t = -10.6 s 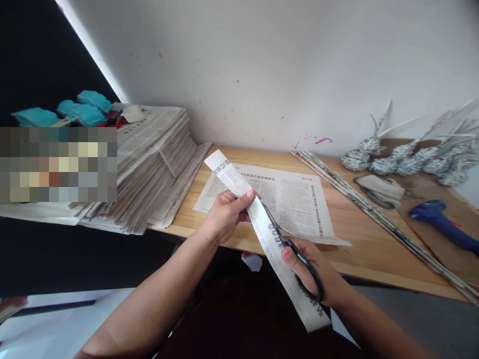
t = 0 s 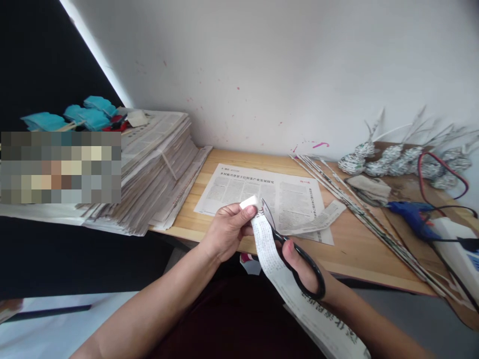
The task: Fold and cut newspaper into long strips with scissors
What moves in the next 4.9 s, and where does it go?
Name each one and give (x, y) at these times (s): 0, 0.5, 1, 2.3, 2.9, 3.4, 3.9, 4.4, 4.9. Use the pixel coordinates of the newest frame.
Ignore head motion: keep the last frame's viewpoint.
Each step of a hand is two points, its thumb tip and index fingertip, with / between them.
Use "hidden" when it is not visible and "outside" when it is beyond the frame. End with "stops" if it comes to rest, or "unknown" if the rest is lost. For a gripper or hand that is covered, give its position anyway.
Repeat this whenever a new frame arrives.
black scissors: hidden (286, 242) (284, 243) (339, 218) (338, 216) (337, 218) (349, 224) (350, 217) (349, 214)
long folded newspaper strip: (283, 281) (285, 284) (281, 293) (191, 173) stops
left hand: (259, 206)/(260, 213) (259, 208)/(260, 216) (263, 217)/(262, 222) (129, 55)/(149, 74) unknown

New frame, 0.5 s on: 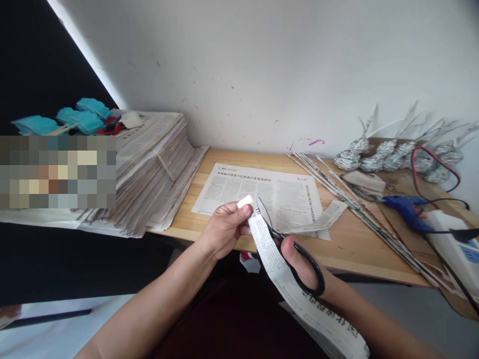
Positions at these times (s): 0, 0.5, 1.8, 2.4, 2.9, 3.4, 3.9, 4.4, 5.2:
black scissors: (282, 238) (280, 240) (335, 214) (334, 212) (333, 214) (345, 219) (346, 213) stops
long folded newspaper strip: (284, 281) (281, 290) (188, 173) (190, 174) (190, 174) (190, 174) (190, 174) (187, 174) (189, 162)
left hand: (255, 206)/(257, 214) (259, 214)/(259, 220) (119, 56)/(141, 75) unknown
right hand: (280, 235)/(249, 244) (288, 237)/(265, 271) (317, 216)/(334, 232) (320, 216)/(330, 230) (319, 219)/(328, 229) (336, 224)/(350, 233) (348, 218)/(356, 224) (347, 214)/(353, 215) (346, 216)/(350, 213)

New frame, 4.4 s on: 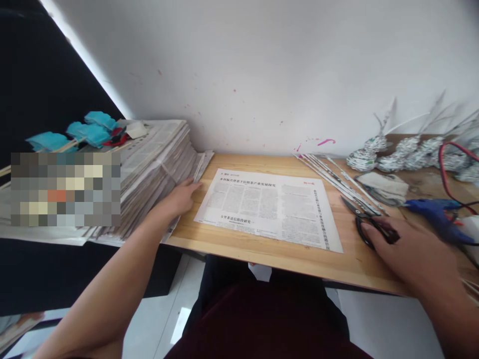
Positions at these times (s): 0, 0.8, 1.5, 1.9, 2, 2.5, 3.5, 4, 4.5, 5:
long folded newspaper strip: (192, 181) (194, 169) (189, 189) stops
newspaper sheet with headline: (267, 206) (267, 206) (263, 214) (264, 219) (265, 219) (263, 228) stops
left hand: (186, 198)/(199, 183) (201, 177)/(205, 174) (226, 263)/(228, 228) (247, 262)/(259, 244) (249, 260)/(259, 244) (244, 266)/(256, 262) (253, 267)/(268, 260) (249, 265)/(261, 252) (227, 259)/(240, 238) (223, 257)/(235, 245)
right hand: (365, 222)/(372, 222) (364, 224)/(369, 220) (305, 282)/(307, 247) (298, 274)/(306, 258) (298, 273)/(306, 253) (306, 275)/(304, 259) (291, 272)/(278, 262) (291, 271)/(283, 260) (290, 271)/(282, 260) (289, 269)/(279, 257)

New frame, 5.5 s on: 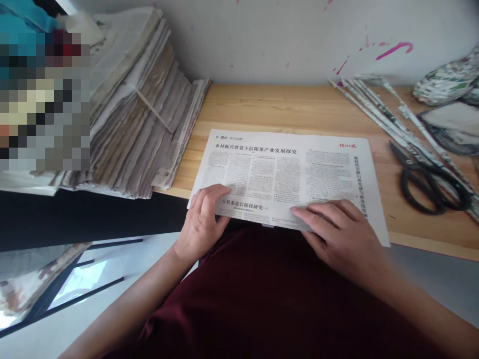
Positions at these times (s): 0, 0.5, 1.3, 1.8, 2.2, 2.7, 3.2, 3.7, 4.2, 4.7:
newspaper sheet with headline: (286, 181) (287, 181) (287, 181) (287, 180) (285, 180) (285, 179) (284, 178) (283, 179) (284, 178) (276, 176)
left hand: (222, 209)/(230, 190) (220, 209)/(228, 192) (220, 209)/(230, 193) (218, 210)/(229, 193) (221, 208)/(230, 193) (219, 208)/(231, 193) (220, 207)/(231, 194) (222, 208)/(235, 194) (231, 211)/(247, 198) (257, 213)/(272, 209)
right hand: (307, 222)/(295, 211) (306, 222)/(295, 211) (307, 223)/(296, 210) (306, 222)/(295, 210) (306, 222)/(295, 210) (307, 222)/(295, 210) (307, 222)/(295, 210) (306, 222)/(295, 211) (304, 223)/(294, 210) (288, 221)/(277, 216)

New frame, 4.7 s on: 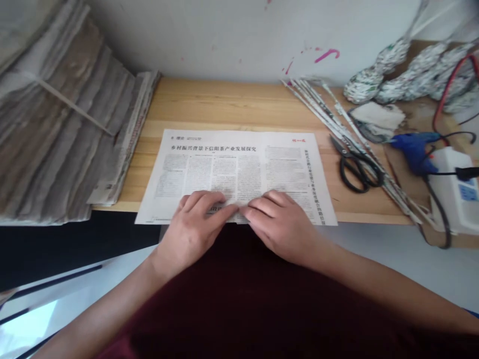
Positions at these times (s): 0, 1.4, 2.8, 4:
newspaper sheet with headline: (238, 175) (246, 171) (248, 172) (241, 172)
left hand: (223, 215)/(237, 208) (175, 188)/(160, 192) (161, 192)/(154, 197) (156, 196)/(150, 199)
right hand: (253, 218)/(244, 214) (309, 194)/(317, 198) (307, 189)/(316, 196) (310, 191)/(319, 200)

